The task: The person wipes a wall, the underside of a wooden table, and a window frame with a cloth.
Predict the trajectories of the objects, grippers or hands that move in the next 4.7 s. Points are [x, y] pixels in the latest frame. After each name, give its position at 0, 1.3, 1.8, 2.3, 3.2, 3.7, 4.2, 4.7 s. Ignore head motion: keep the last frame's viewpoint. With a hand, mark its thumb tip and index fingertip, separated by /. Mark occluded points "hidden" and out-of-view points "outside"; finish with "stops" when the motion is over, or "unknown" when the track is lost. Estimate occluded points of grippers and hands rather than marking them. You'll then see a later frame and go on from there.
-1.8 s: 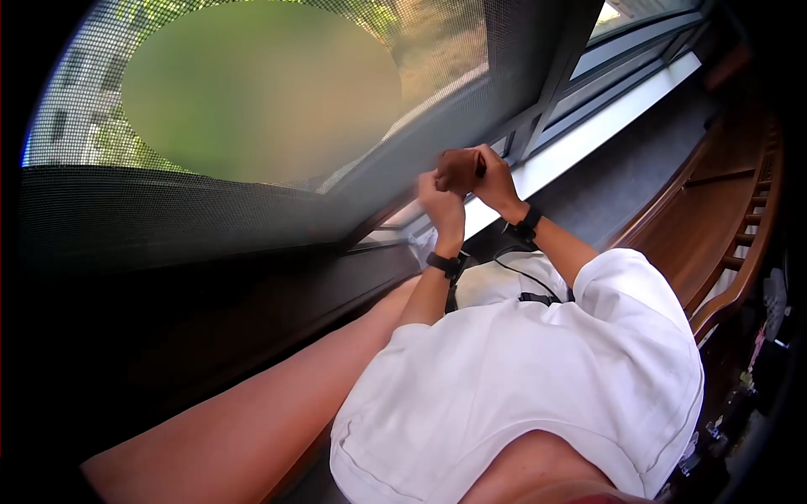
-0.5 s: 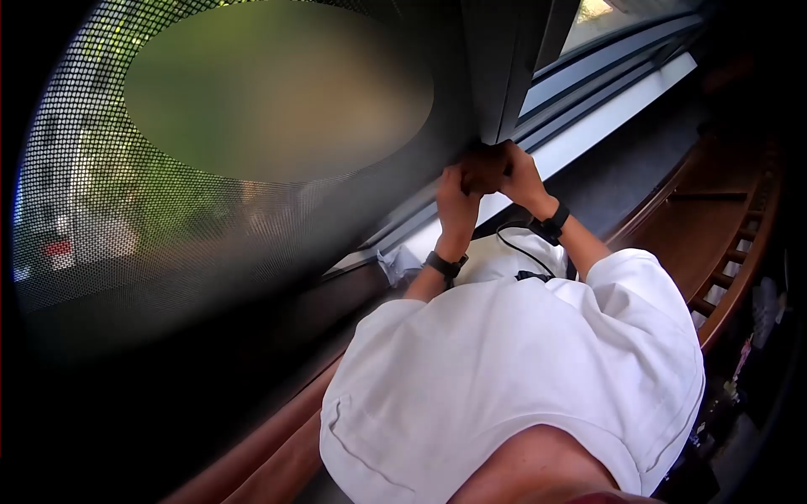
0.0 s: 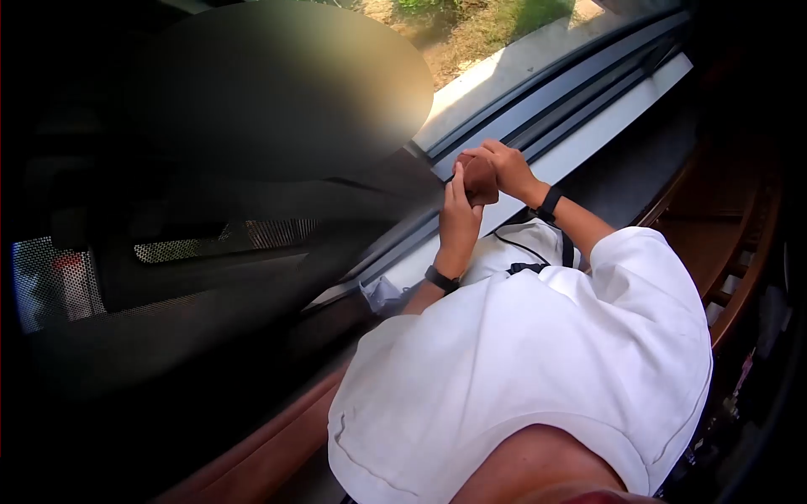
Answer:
brown cloth: [478, 178] [546, 101] [592, 105] [533, 56] outside [495, 55] outside [517, 29]
left hand: [475, 201]/[456, 165] [540, 114]/[533, 84] [581, 112]/[578, 95] [558, 87]/[514, 47] outside [496, 74]/[481, 46] outside [514, 46]/[503, 12]
right hand: [482, 171]/[465, 154] [554, 94]/[549, 85] [591, 108]/[590, 92] [546, 68]/[543, 26] outside [490, 66]/[500, 30] outside [505, 38]/[521, 1]

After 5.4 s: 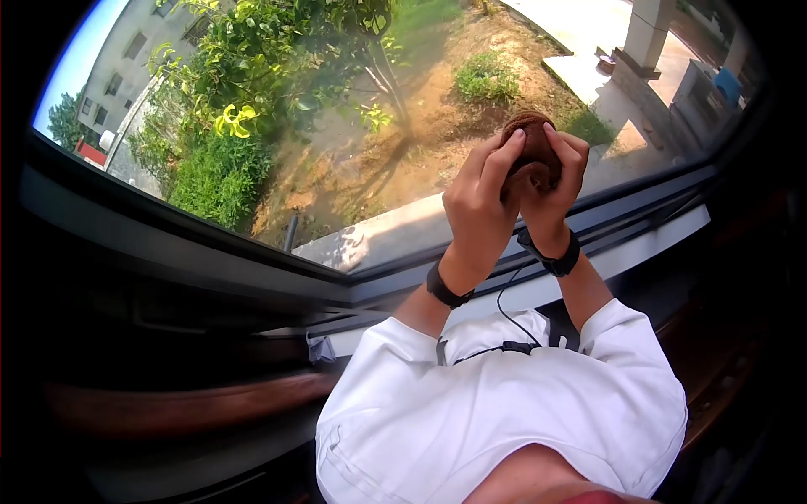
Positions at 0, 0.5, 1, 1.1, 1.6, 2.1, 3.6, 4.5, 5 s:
brown cloth: [531, 152] [504, 190] [577, 155] [566, 171] [456, 227] [271, 260] [397, 285] [459, 271] [605, 217]
left hand: [509, 169]/[513, 133] [497, 205]/[488, 177] [563, 169]/[571, 139] [553, 185]/[558, 157] [452, 241]/[436, 220] [277, 264]/[247, 254] [397, 284]/[387, 273] [458, 269]/[449, 257] [606, 217]/[598, 203]
right hand: [522, 160]/[542, 126] [502, 194]/[514, 164] [567, 162]/[588, 131] [559, 177]/[577, 148] [458, 230]/[458, 207] [283, 261]/[256, 237] [403, 284]/[391, 271] [471, 272]/[459, 254] [609, 219]/[605, 202]

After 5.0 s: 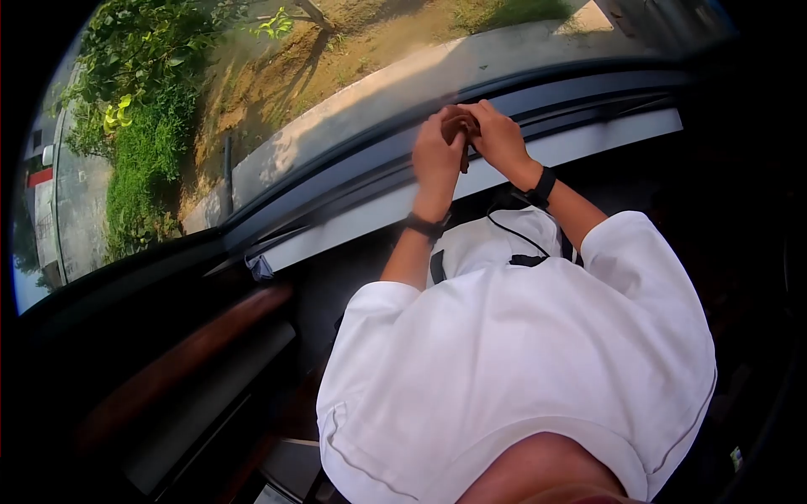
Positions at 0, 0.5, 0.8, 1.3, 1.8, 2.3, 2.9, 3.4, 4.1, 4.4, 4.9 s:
brown cloth: [459, 129] [478, 130] [497, 87] [550, 68] [609, 20] [562, 54] [610, 14] [488, 66] [503, 67] [440, 82] [409, 30]
left hand: [459, 130]/[446, 110] [481, 128]/[468, 109] [494, 109]/[485, 74] [543, 87]/[556, 57] [595, 33]/outside [553, 69]/[564, 29] [605, 39]/outside [485, 84]/[470, 49] [516, 91]/[503, 51] [452, 95]/[415, 63] [407, 54]/[363, 13]
right hand: [470, 130]/[459, 107] [489, 130]/[481, 104] [507, 105]/[513, 59] [548, 83]/[566, 51] [585, 28]/outside [550, 59]/[573, 21] [601, 30]/outside [487, 81]/[497, 31] [500, 72]/[519, 38] [440, 85]/[441, 41] [427, 37]/outside

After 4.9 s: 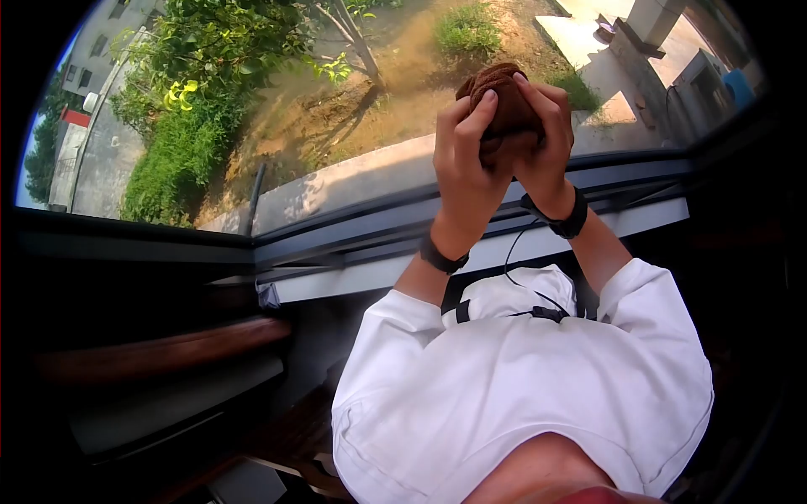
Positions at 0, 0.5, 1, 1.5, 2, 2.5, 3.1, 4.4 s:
brown cloth: [504, 113] [489, 186] [563, 185] [665, 173] [647, 173] [688, 170] [697, 142] [746, 121]
left hand: [495, 129]/[486, 95] [488, 198]/[480, 176] [564, 189]/[557, 168] [664, 176]/[663, 161] [652, 174]/[647, 163] [689, 172]/[688, 159] [694, 150]/[698, 134] [741, 125]/[754, 117]
right hand: [509, 120]/[515, 76] [499, 194]/[492, 168] [570, 191]/[564, 170] [666, 179]/[663, 161] [649, 181]/[646, 164] [687, 174]/[687, 162] [691, 148]/[709, 130] [736, 124]/[752, 114]

